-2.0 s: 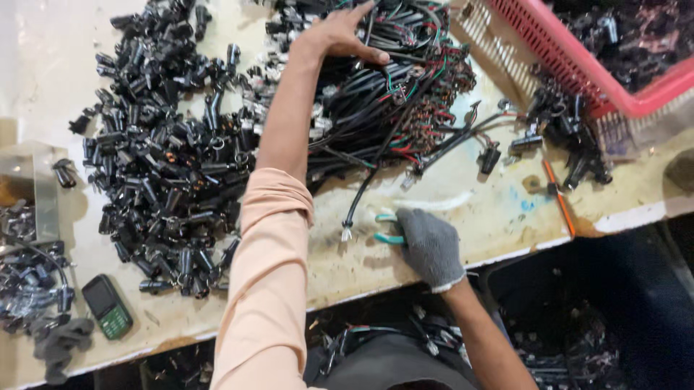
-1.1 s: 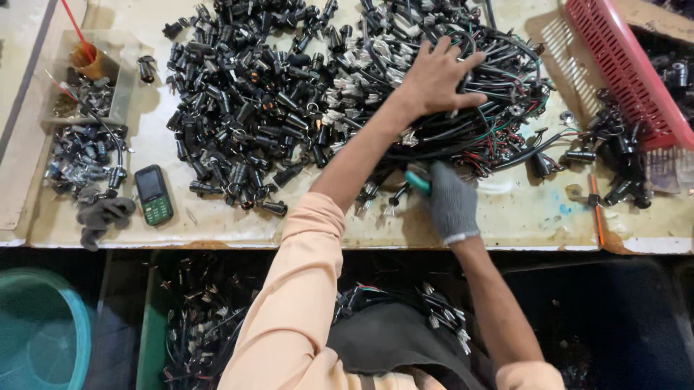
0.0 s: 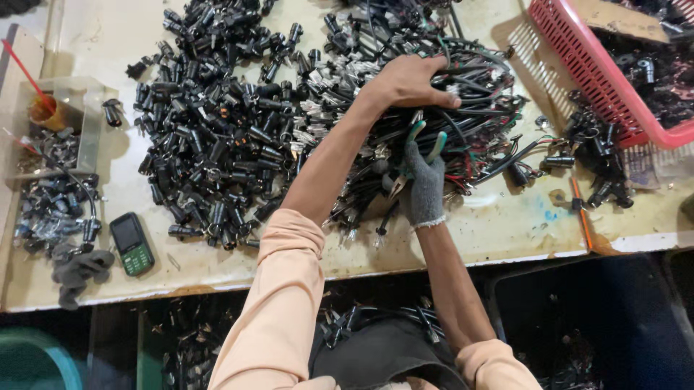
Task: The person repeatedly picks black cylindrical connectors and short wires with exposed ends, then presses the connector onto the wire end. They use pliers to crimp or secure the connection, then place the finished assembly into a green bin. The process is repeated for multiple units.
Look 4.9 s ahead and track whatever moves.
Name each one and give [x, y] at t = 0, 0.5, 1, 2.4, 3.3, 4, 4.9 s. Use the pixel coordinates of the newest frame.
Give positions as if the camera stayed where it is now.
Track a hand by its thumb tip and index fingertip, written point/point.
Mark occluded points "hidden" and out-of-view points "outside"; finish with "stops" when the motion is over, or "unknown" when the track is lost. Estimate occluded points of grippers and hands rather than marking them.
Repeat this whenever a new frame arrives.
teal-handled pliers: [418, 155] [419, 247] [424, 196] [434, 220] [483, 227] [442, 231] [424, 300]
heap of black wires with white plugs: [418, 114] [408, 152] [409, 123] [378, 165] stops
black cylindrical connector: [269, 208] [269, 208] [269, 208] [269, 208] [269, 208] [344, 246] [387, 289]
short black wire: hidden hidden hidden hidden [390, 227] [391, 219] [362, 258]
left hand: [462, 106]/[449, 66] [447, 213]/[443, 175] [434, 178]/[434, 134] [411, 228]/[420, 225] [261, 246]/[259, 236] [350, 253]/[342, 234] [393, 293]/[401, 283]
right hand: [409, 140]/[407, 141] [403, 246]/[396, 253] [408, 197]/[417, 200] [419, 197]/[420, 193] [452, 230]/[453, 225] [440, 227]/[446, 222] [410, 288]/[406, 271]

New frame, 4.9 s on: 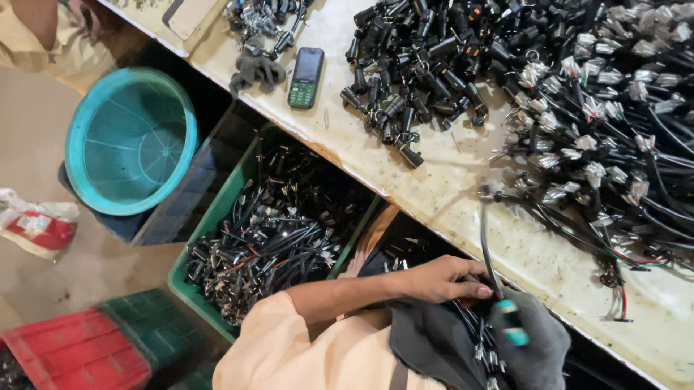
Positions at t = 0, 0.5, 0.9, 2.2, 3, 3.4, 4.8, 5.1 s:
teal-handled pliers: [510, 323] [531, 314] [638, 334] [616, 291] [521, 294] [611, 352] [528, 283] [599, 300]
black cylindrical connector: [480, 285] [492, 285] [480, 312] hidden hidden hidden hidden hidden
black cylindrical connector: [410, 156] [410, 156] [410, 156] [426, 176] [473, 279] [475, 285] hidden hidden
black cylindrical connector: hidden hidden hidden hidden hidden hidden [470, 183] [476, 254]
short black wire: [485, 244] [490, 230] [478, 261] hidden hidden hidden hidden hidden
short black wire: hidden hidden hidden [616, 236] [487, 211] [475, 227] hidden hidden
short black wire: hidden hidden hidden [629, 239] [629, 239] [629, 239] [500, 233] [558, 219]
left hand: [487, 294]/[496, 292] [492, 294]/[500, 284] [486, 322]/[497, 311] [429, 191]/[426, 170] [478, 289]/[485, 275] [478, 303]/[488, 287] [477, 203]/[475, 175] [484, 266]/[494, 248]
right hand: [504, 303]/[513, 287] [513, 293]/[521, 285] [582, 330]/[583, 325] [610, 283]/[629, 284] [498, 295]/[504, 287] [543, 303]/[541, 313] [550, 301]/[553, 280] [558, 289]/[577, 268]

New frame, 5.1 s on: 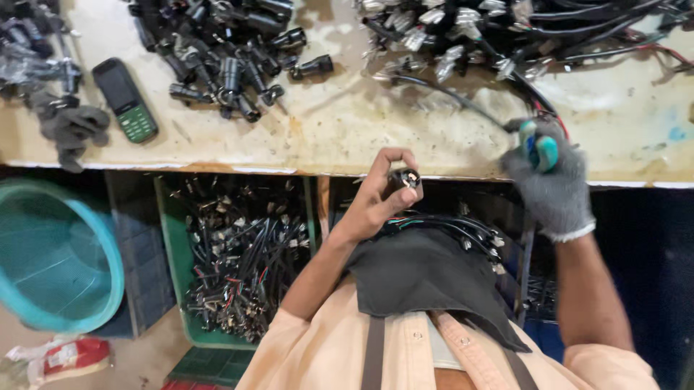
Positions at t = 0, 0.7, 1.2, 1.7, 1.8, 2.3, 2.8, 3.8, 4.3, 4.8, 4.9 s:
teal-handled pliers: [538, 147] [466, 220] [570, 201] [522, 118] [510, 137] [509, 140] [468, 196] [521, 158] [430, 225] [538, 160] [562, 146]
black cylindrical connector: [402, 181] [419, 203] [417, 218] hidden hidden hidden hidden hidden hidden hidden hidden
black cylindrical connector: [312, 67] [312, 67] [312, 67] [312, 67] [312, 67] [373, 141] [422, 200] hidden hidden hidden hidden
black cylindrical connector: [288, 40] [288, 40] [288, 40] [288, 40] [288, 40] [288, 40] [288, 40] [288, 40] [288, 40] [293, 42] [298, 55]
short black wire: [458, 97] [380, 150] [389, 173] [460, 258] hidden hidden hidden hidden hidden hidden hidden
short black wire: hidden hidden hidden hidden hidden [486, 85] [401, 126] [445, 224] hidden hidden hidden
thin black sleeve piece: [374, 27] [374, 27] [374, 27] [374, 27] [374, 27] [374, 27] [374, 27] [374, 27] [415, 185] hidden hidden
left hand: [414, 190]/[418, 162] [432, 206]/[430, 189] [428, 226]/[433, 205] [407, 222]/[415, 198] [390, 168]/[400, 146] [372, 152]/[380, 127] [435, 204]/[436, 184] [396, 83]/[371, 71] [393, 182]/[396, 166] [306, 51]/[293, 25] [307, 60]/[294, 39]
right hand: [499, 158]/[506, 127] [443, 199]/[450, 183] [505, 209]/[503, 211] [530, 121]/[546, 116] [513, 133]/[531, 132] [496, 149]/[497, 133] [455, 188]/[463, 179] [520, 151]/[529, 144] [448, 202]/[446, 169] unknown

